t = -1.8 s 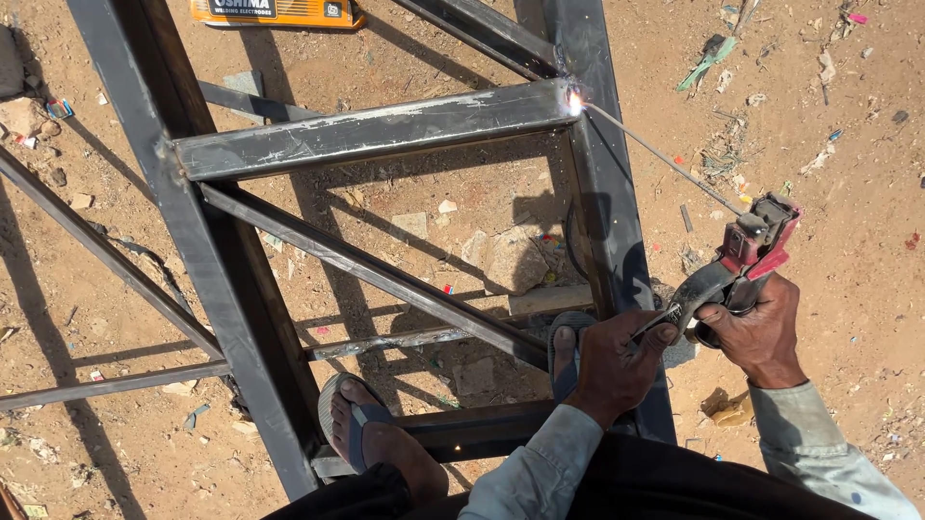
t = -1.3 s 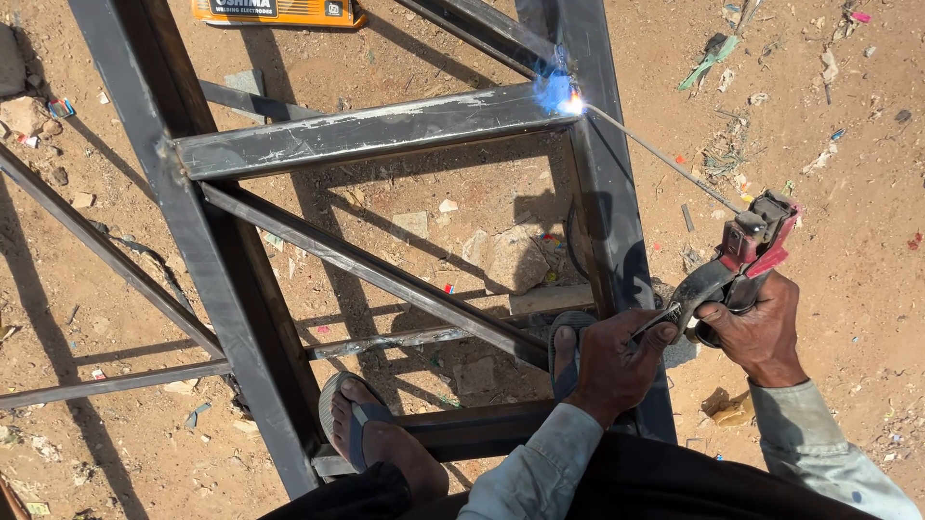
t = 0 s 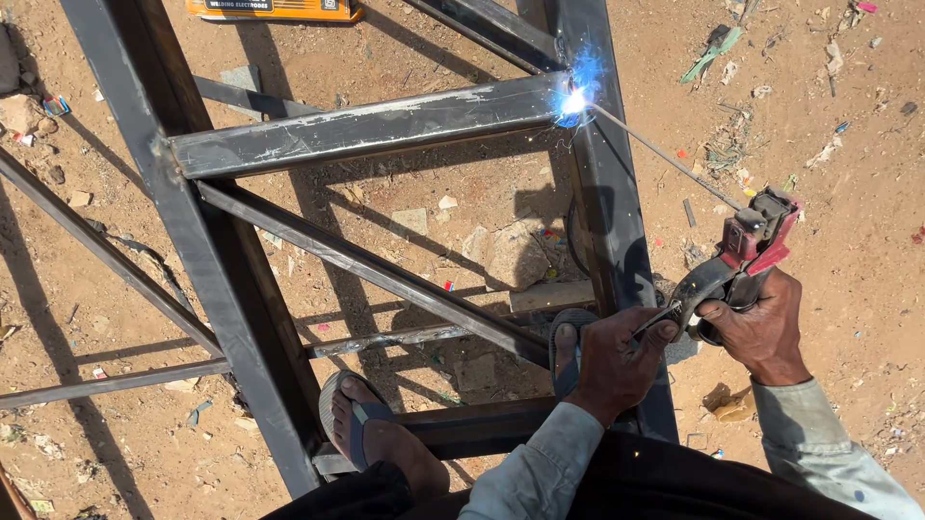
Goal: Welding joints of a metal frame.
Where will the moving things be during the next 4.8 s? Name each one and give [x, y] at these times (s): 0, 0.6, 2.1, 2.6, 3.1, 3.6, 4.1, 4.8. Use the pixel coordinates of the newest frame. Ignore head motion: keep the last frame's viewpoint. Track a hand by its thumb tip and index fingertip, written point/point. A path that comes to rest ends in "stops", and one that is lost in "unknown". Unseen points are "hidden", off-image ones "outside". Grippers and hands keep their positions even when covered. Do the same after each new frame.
red and black electrode holder with electrode: [739, 257] [739, 256] [736, 255] [734, 254] [734, 253] [734, 252] [779, 262] [795, 227]
thin spare welding rod: [652, 319] [652, 319] [653, 319] [652, 318] [654, 317] [654, 318] [551, 253] [351, 305]
left hand: [677, 326]/[671, 315] [677, 327]/[668, 317] [678, 324]/[671, 315] [676, 324]/[671, 315] [678, 322]/[673, 316] [678, 322]/[673, 317] [572, 251]/[589, 240] [296, 336]/[326, 317]
right hand: [699, 308]/[713, 285] [698, 306]/[709, 280] [700, 303]/[707, 277] [698, 300]/[705, 277] [697, 300]/[706, 277] [698, 302]/[712, 287] [722, 303]/[720, 290] [772, 255]/[772, 261]

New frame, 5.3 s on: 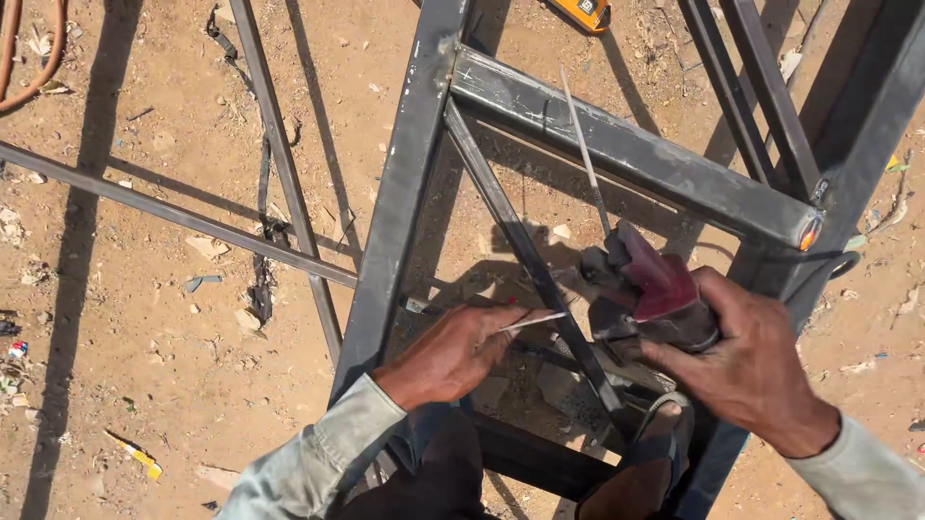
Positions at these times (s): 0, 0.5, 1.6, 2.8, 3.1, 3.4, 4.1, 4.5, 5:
red and black electrode holder with electrode: [653, 296] [458, 336] [453, 295] [463, 261] [466, 260] [464, 265] [468, 257] [523, 241] [590, 217]
thin spare welding rod: [529, 322] [362, 340] [414, 330] [423, 311] [423, 311] [421, 316] [424, 308] [416, 326] [411, 317]
left hand: [504, 339]/[528, 316] [381, 338]/[407, 318] [435, 322]/[446, 313] [448, 311]/[445, 288] [449, 311]/[441, 288] [449, 315]/[441, 290] [452, 308]/[441, 283] [447, 312]/[446, 284] [434, 319]/[459, 296]
right hand: [640, 353]/[656, 306] [429, 361]/[460, 306] [445, 331]/[474, 283] [454, 303]/[484, 271] [455, 303]/[482, 276] [454, 309]/[477, 273] [459, 301]/[489, 263] [523, 279]/[512, 270] [593, 252]/[561, 247]

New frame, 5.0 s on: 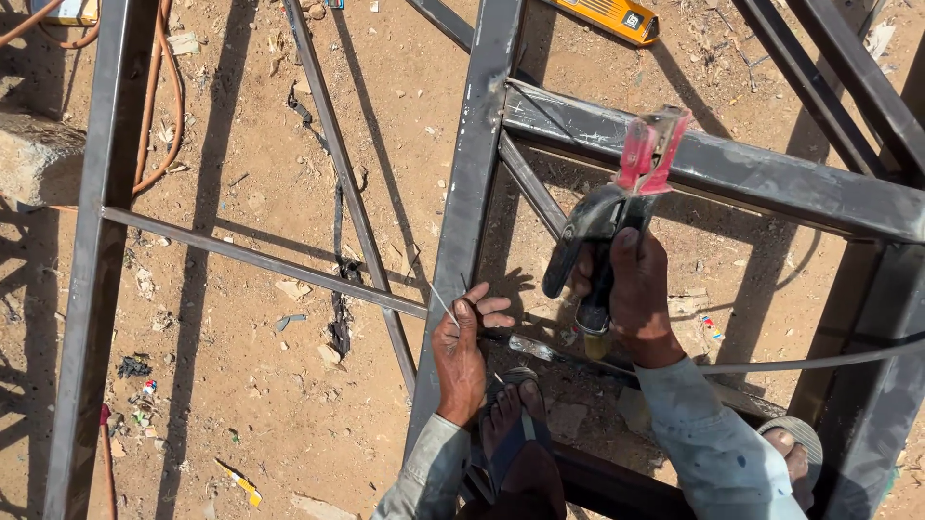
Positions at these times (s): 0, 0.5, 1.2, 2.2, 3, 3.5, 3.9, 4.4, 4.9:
red and black electrode holder with electrode: [624, 205] [620, 203] [490, 250] [482, 255] [520, 236] [455, 290] [326, 319] [340, 268] [354, 228]
thin spare welding rod: [444, 305] [440, 313] [450, 301] [450, 305] [447, 312] [338, 401] [378, 433] [392, 431] [391, 431]
left hand: [467, 305]/[490, 288] [457, 307]/[484, 290] [473, 303]/[485, 277] [468, 304]/[479, 278] [466, 308]/[475, 279] [355, 398]/[365, 392] [376, 427]/[376, 433] [389, 435]/[389, 433] [391, 434]/[390, 431]
right hand: [627, 236]/[594, 237] [631, 233]/[589, 233] [488, 289]/[517, 253] [483, 294]/[508, 252] [520, 279]/[532, 257] [467, 329]/[478, 283] [353, 343]/[366, 296] [352, 296]/[372, 257] [354, 252]/[377, 253]

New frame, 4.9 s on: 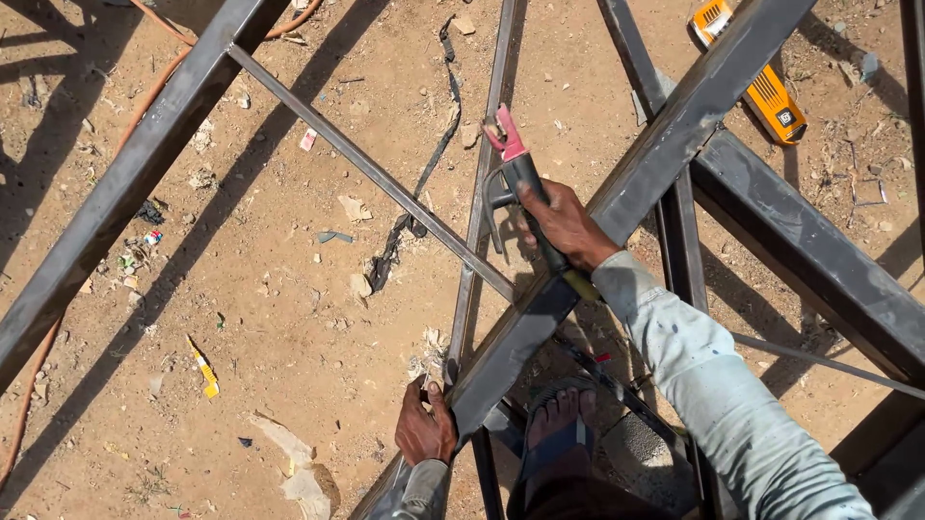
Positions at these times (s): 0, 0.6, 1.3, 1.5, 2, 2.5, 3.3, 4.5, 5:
red and black electrode holder with electrode: [517, 173] [481, 171] [481, 211] [481, 223] [488, 252] [493, 282] [502, 144] [458, 248] [471, 178]
thin spare welding rod: [426, 378] [435, 379] [443, 374] [445, 376] [447, 370] [446, 364] [452, 371] [456, 362] [455, 361]
left hand: [433, 381]/[418, 378] [442, 386]/[424, 384] [450, 382]/[427, 382] [451, 382]/[430, 381] [452, 381]/[436, 379] [452, 379]/[435, 376] [458, 380]/[441, 378] stops
right hand: [515, 196]/[516, 207] [489, 199]/[517, 178] [489, 239]/[513, 216] [490, 251]/[513, 229] [497, 278]/[518, 255] [505, 311]/[522, 288] [509, 173]/[535, 153] [473, 269]/[488, 240] [478, 211]/[501, 182]

